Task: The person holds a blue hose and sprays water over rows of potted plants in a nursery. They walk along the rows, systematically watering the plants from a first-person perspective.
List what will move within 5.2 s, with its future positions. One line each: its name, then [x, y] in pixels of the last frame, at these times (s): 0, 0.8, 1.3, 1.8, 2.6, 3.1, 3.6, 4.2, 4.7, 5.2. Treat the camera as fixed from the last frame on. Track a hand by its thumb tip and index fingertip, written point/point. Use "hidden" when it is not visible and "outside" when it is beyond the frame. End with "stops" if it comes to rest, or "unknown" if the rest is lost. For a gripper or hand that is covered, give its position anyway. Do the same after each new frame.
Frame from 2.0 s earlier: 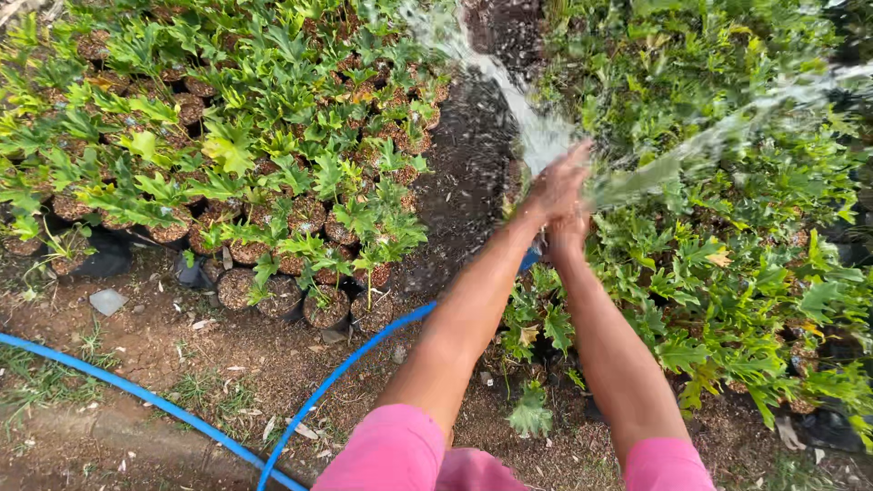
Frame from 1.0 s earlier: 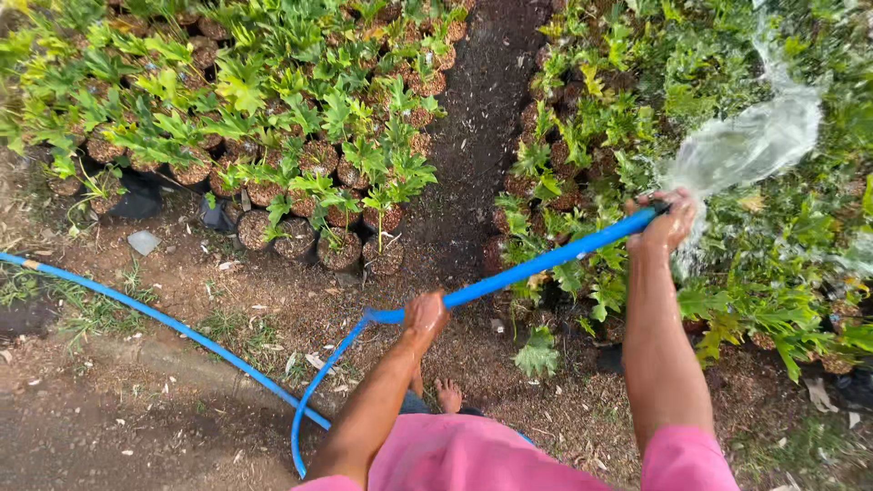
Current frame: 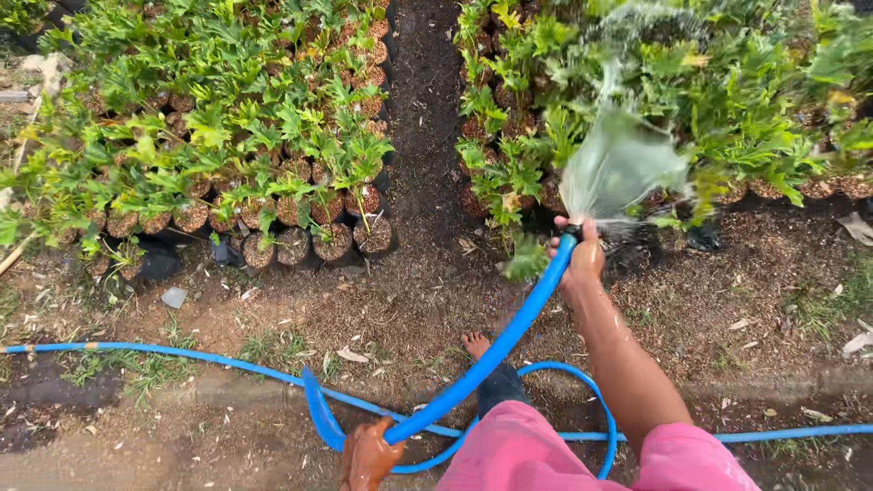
blue garden hose with nozzle: [505, 345] outside outside outside outside outside outside outside outside outside
left hand: [401, 444]/[395, 434] outside outside outside outside outside outside outside outside outside
right hand: [582, 224]/[564, 223] [734, 412]/[698, 402] [767, 489]/[738, 476] outside outside outside outside outside outside outside

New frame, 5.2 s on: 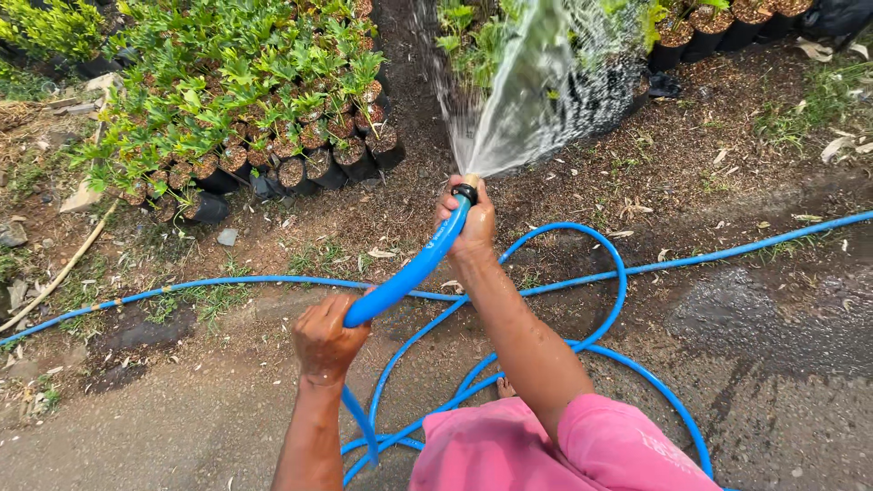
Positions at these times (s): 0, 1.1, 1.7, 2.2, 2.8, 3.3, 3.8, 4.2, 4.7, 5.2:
blue garden hose with nozzle: [413, 273] [186, 168] [294, 110] [389, 29] outside outside outside outside outside outside
left hand: [369, 298]/[357, 307] [133, 165]/[115, 192] [265, 129]/[256, 121] [367, 31]/[356, 43] outside outside outside outside/[281, 2] outside outside
right hand: [478, 179]/[455, 178] [268, 82]/[248, 85] [338, 50]/[325, 49] outside outside outside outside outside outside outside

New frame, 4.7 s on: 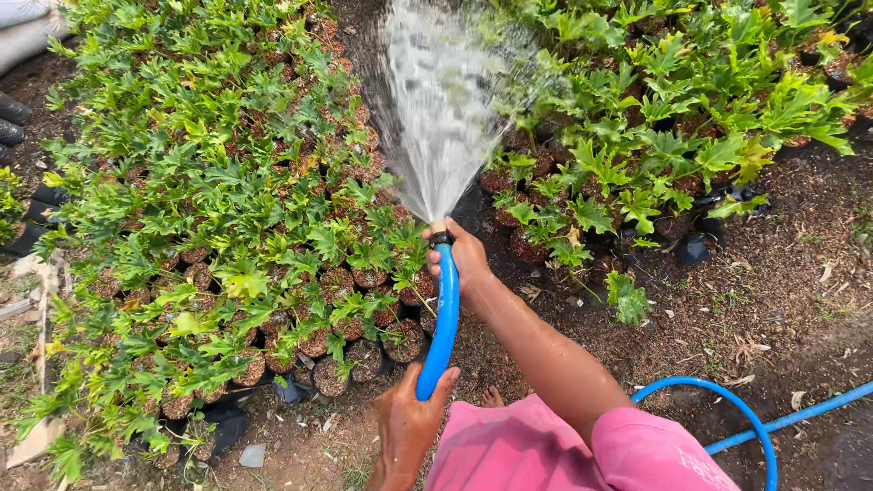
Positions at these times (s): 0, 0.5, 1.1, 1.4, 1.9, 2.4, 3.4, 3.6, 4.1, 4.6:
blue garden hose with nozzle: [446, 323] [474, 292] [590, 147] [629, 131] [648, 128] [543, 99] [338, 45] [342, 25] outside outside
left hand: [455, 376]/[430, 393] [484, 335]/[460, 354] [602, 174]/[575, 199] [651, 137]/[623, 170] [670, 137]/[643, 169] [554, 109]/[540, 139] [344, 64]/[355, 85] [349, 46]/[362, 70] outside/[374, 25] outside/[378, 2]
right hand: [447, 221]/[432, 230] [474, 207]/[460, 212] [604, 72]/[589, 75] [645, 64]/[629, 60] [661, 58]/[648, 57] [566, 30]/[554, 30] outside outside outside outside

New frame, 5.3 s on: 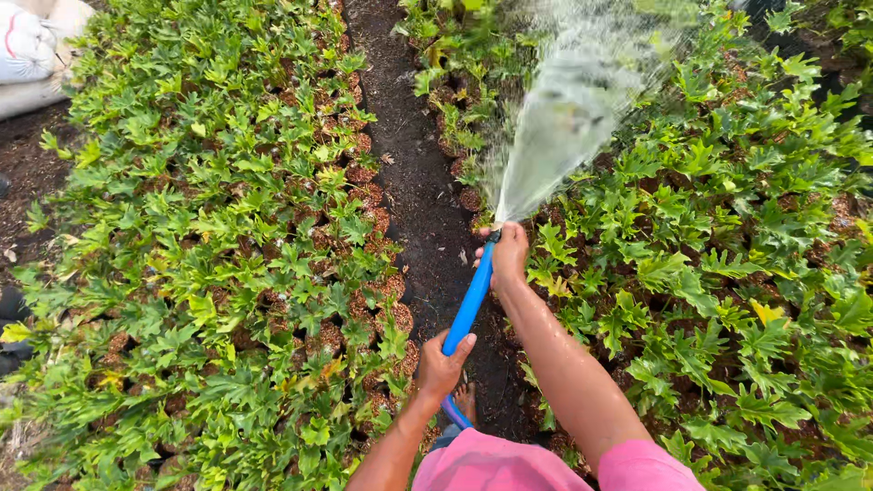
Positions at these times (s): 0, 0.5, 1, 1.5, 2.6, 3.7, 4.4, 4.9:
blue garden hose with nozzle: [473, 297] [469, 275] [468, 253] [484, 221] [495, 62] [520, 76] [527, 154] [485, 159]
left hand: [471, 335]/[458, 357] [465, 313]/[449, 329] [459, 290]/[437, 304] [468, 243]/[437, 250] [494, 62]/[469, 79] [505, 61]/[480, 71] [496, 122]/[480, 121] [459, 120]/[448, 120]
right hand: [507, 225]/[500, 225] [502, 205]/[497, 207] [509, 186]/[499, 186] [529, 169]/[516, 160] [528, 21]/[514, 15] [572, 69]/[560, 64] [594, 184]/[592, 181] [543, 196]/[540, 191]

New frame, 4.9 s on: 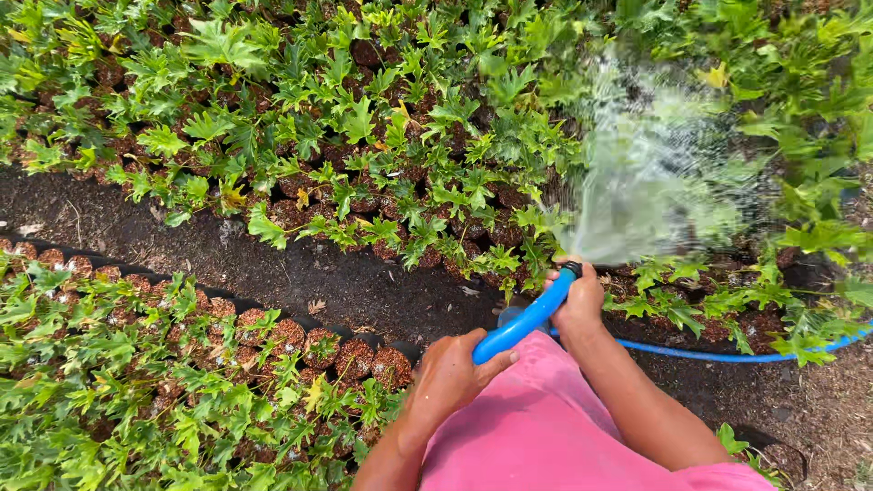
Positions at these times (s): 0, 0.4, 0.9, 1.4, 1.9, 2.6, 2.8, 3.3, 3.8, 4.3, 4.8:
blue garden hose with nozzle: [529, 318] [518, 353] [372, 446] [341, 453] [321, 405] [307, 282] [312, 256] [289, 263] [270, 264] [282, 220] [245, 214]
left hand: [516, 356]/[488, 357] [495, 383]/[470, 383] outside [382, 485]/outside [369, 429]/[383, 453] [326, 303]/[343, 336] [327, 274]/[344, 307] [300, 291]/[313, 323] [269, 295]/[280, 326] [277, 246]/[282, 276] [263, 237]/[269, 267]
right hand: [576, 261]/[568, 260] [552, 299]/[546, 297] [350, 357]/[348, 363] [269, 373]/[269, 383] [245, 330]/[239, 341] [263, 209]/[246, 226] [262, 184]/[252, 195] [256, 187]/[244, 197] [250, 182]/[229, 198] [273, 146]/[254, 158] [208, 144]/[197, 164]

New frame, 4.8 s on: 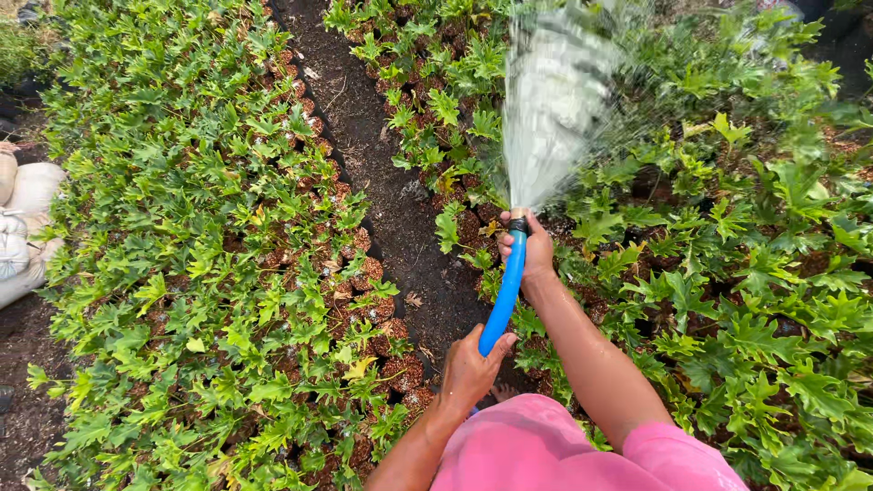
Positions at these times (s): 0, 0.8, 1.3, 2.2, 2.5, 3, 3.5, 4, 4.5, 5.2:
blue garden hose with nozzle: [507, 293] [502, 294] [480, 294] [434, 305] [429, 310] [405, 282] [342, 204] [273, 91] [298, 128] [324, 77]
left hand: [513, 337]/[490, 356] [506, 333]/[488, 356] [487, 334]/[476, 355] [452, 342]/[451, 364] [448, 345]/[445, 370] [420, 314]/[403, 308] [360, 229]/[356, 248] [258, 91]/[254, 122] [292, 130]/[287, 158] [323, 80]/[315, 104]
right hand: [528, 210]/[507, 216] [524, 216]/[507, 215] [497, 216]/[490, 216] [425, 229]/[418, 235] [418, 235]/[412, 243] [393, 211]/[390, 219] [335, 142]/[331, 148] [285, 34]/[281, 40] [311, 89]/[306, 90] [335, 40]/[330, 43]

